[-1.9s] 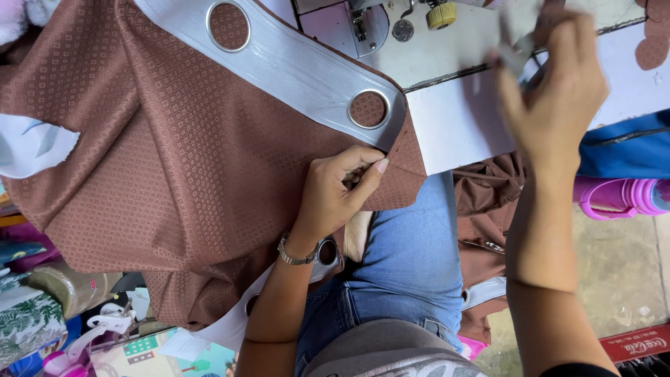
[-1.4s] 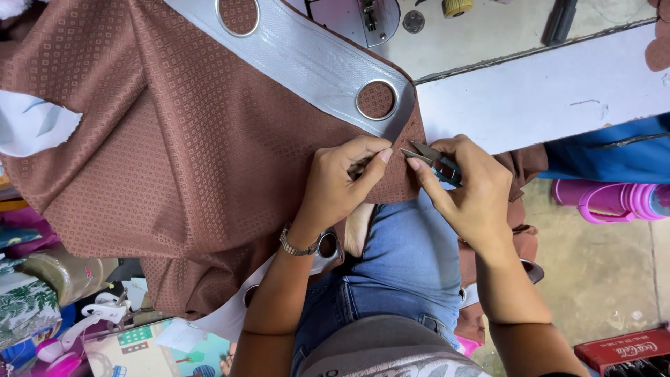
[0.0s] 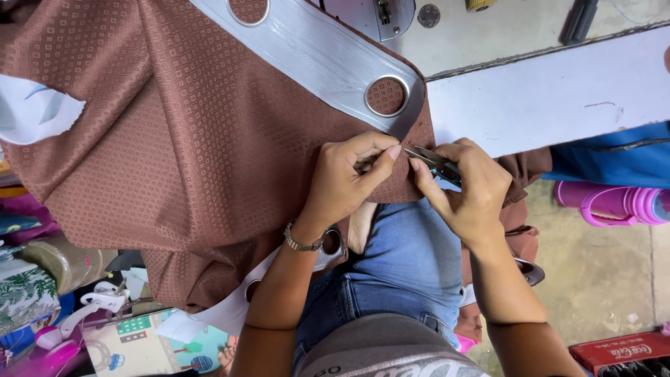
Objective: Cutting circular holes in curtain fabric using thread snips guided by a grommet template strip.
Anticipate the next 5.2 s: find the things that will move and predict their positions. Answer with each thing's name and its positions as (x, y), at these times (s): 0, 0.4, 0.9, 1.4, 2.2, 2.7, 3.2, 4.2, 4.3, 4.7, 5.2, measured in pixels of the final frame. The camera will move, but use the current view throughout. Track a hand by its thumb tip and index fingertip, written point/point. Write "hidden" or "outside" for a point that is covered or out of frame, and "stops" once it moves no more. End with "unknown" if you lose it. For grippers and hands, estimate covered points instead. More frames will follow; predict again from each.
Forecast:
thread snips with light blue handle: (438, 163) (441, 167) (461, 163) (463, 148) (440, 157) (576, 115) (449, 157) (567, 28) (566, 30) (507, 71) (508, 66)
left hand: (389, 153)/(401, 151) (389, 153)/(399, 153) (390, 153)/(402, 153) (388, 155)/(399, 155) (392, 153)/(408, 139) stops
right hand: (414, 158)/(434, 154) (413, 159)/(432, 156) (407, 152)/(422, 143) (450, 139)/(454, 129) (412, 143)/(417, 141) (566, 80)/(568, 81) (416, 144)/(423, 142) (556, 8)/outside (554, 7)/outside (498, 55)/(516, 44) (500, 55)/(517, 36)

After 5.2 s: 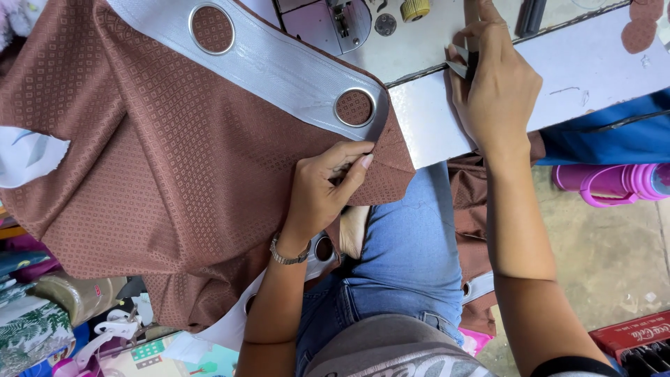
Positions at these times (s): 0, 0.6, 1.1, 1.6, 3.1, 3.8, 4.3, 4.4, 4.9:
right hand: (458, 55)/(470, 36) (460, 55)/(471, 41) (459, 54)/(472, 42) (458, 53)/(472, 41) (461, 55)/(473, 39) (461, 65)/(472, 41) (462, 67)/(473, 43) (461, 68)/(474, 43) (463, 63)/(475, 47)

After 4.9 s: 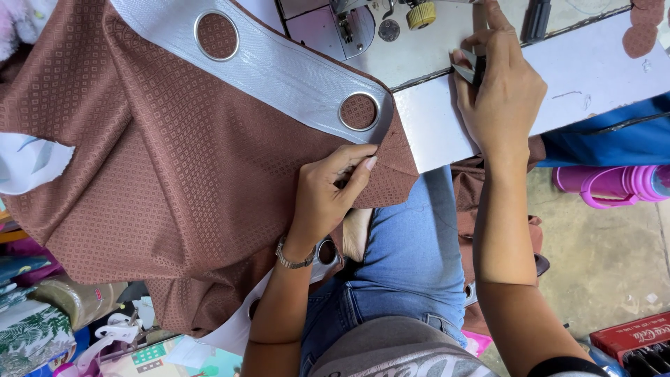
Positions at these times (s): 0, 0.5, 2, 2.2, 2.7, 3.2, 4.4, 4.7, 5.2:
thread snips with light blue handle: (474, 71) (473, 72) (474, 36) (470, 37) (470, 42) (482, 43) (493, 34) (495, 30) (494, 20)
right hand: (467, 67)/(479, 52) (466, 66)/(478, 49) (461, 26)/(480, 9) (458, 34)/(476, 11) (459, 31)/(474, 14) (475, 39)/(487, 9) (489, 28)/(502, 9) (489, 39)/(503, 8) (489, 33)/(503, 4)

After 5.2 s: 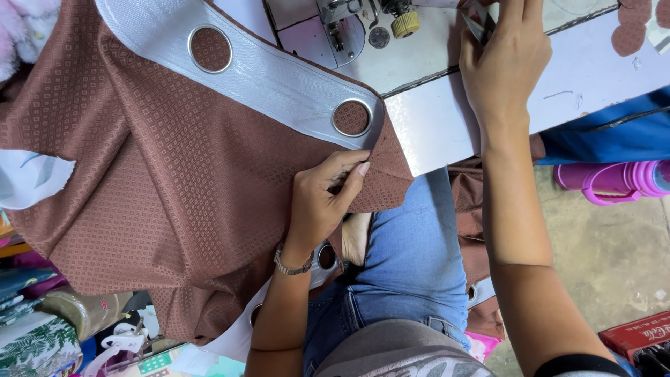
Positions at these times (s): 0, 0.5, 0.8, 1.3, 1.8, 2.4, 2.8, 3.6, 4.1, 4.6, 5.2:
thread snips with light blue handle: (482, 26) (486, 31) (486, 32) (483, 27) (489, 24) (470, 30) (451, 52) (435, 176) (411, 170) (429, 187) (427, 187)
brown curtain with white grommet strip: (198, 167) (199, 165) (199, 166) (200, 165) (200, 166) (200, 166) (199, 170) (197, 177) (197, 175) (197, 174) (192, 180)
left hand: (364, 169)/(368, 155) (364, 169)/(368, 155) (364, 168)/(369, 154) (364, 168)/(369, 154) (364, 169)/(369, 156) (364, 169)/(368, 156) (364, 169)/(368, 155) (361, 172)/(364, 169) (363, 172)/(366, 160) (360, 169)/(366, 160) (364, 173)/(370, 164)
right hand: (478, 38)/(490, 11) (478, 29)/(494, 10) (478, 34)/(493, 12) (476, 32)/outside (482, 26)/outside (467, 33)/(483, 1) (443, 52)/(459, 14) (396, 184)/(413, 168) (380, 161)/(387, 159) (387, 191)/(389, 172) (387, 181)/(390, 183)

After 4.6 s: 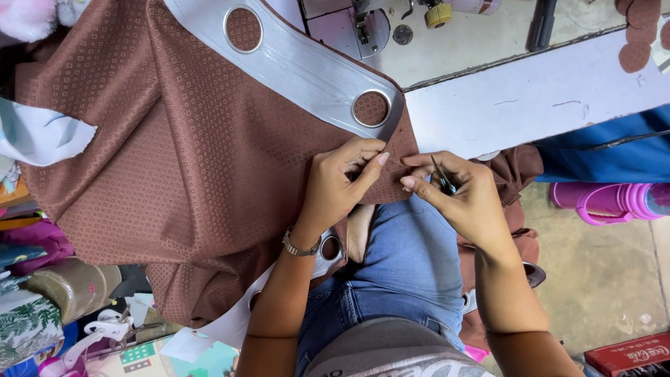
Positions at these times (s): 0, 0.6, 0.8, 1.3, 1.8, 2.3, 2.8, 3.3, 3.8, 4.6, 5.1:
thread snips with light blue handle: (444, 179) (444, 177) (427, 173) (444, 183) (457, 152) (454, 160) (438, 159) (448, 159) (436, 157) (431, 159) (439, 159)
left hand: (379, 156)/(385, 147) (382, 160)/(389, 152) (383, 161)/(389, 153) (386, 160)/(392, 159) (387, 165)/(393, 164) (382, 161)/(392, 153) (381, 163)/(393, 153) (383, 162)/(395, 149) (382, 164)/(392, 147) (384, 161)/(393, 145) (388, 161)/(399, 149)
right hand: (402, 180)/(406, 163) (406, 168)/(407, 171) (391, 164)/(389, 168) (414, 165)/(412, 176) (433, 131)/(431, 143) (407, 150)/(414, 142) (404, 144)/(407, 145) (398, 148)/(411, 140) (404, 145)/(412, 145) (403, 143)/(412, 142) (413, 144)/(422, 145)

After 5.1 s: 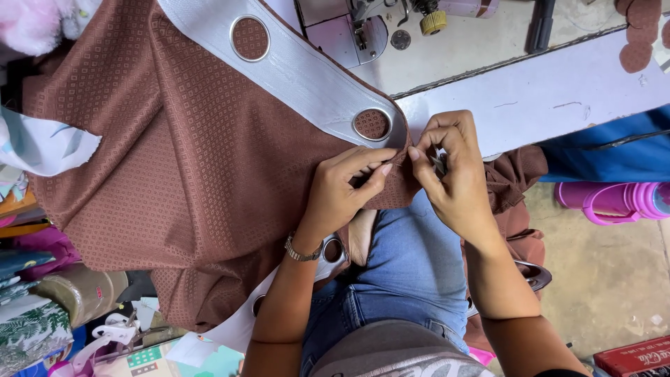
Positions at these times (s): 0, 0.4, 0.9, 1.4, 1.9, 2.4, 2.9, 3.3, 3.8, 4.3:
thread snips with light blue handle: (439, 162) (473, 143) (543, 129) (482, 146) (476, 149) (462, 159) (458, 160) (437, 164) (451, 171) (459, 171)
left hand: (388, 165)/(399, 153) (383, 167)/(395, 153) (385, 168)/(390, 155) (381, 166)/(393, 152) (382, 165)/(392, 152) (382, 165)/(393, 150) (381, 163)/(393, 148) (389, 170)/(394, 145) (387, 165)/(392, 138) (386, 164)/(392, 138)
right hand: (413, 147)/(422, 149) (460, 132)/(469, 125) (536, 98)/(520, 111) (445, 123)/(448, 119) (442, 124)/(441, 123) (422, 136)/(423, 136) (411, 145)/(419, 139) (401, 149)/(406, 145) (406, 159)/(413, 153) (416, 156)/(415, 156)

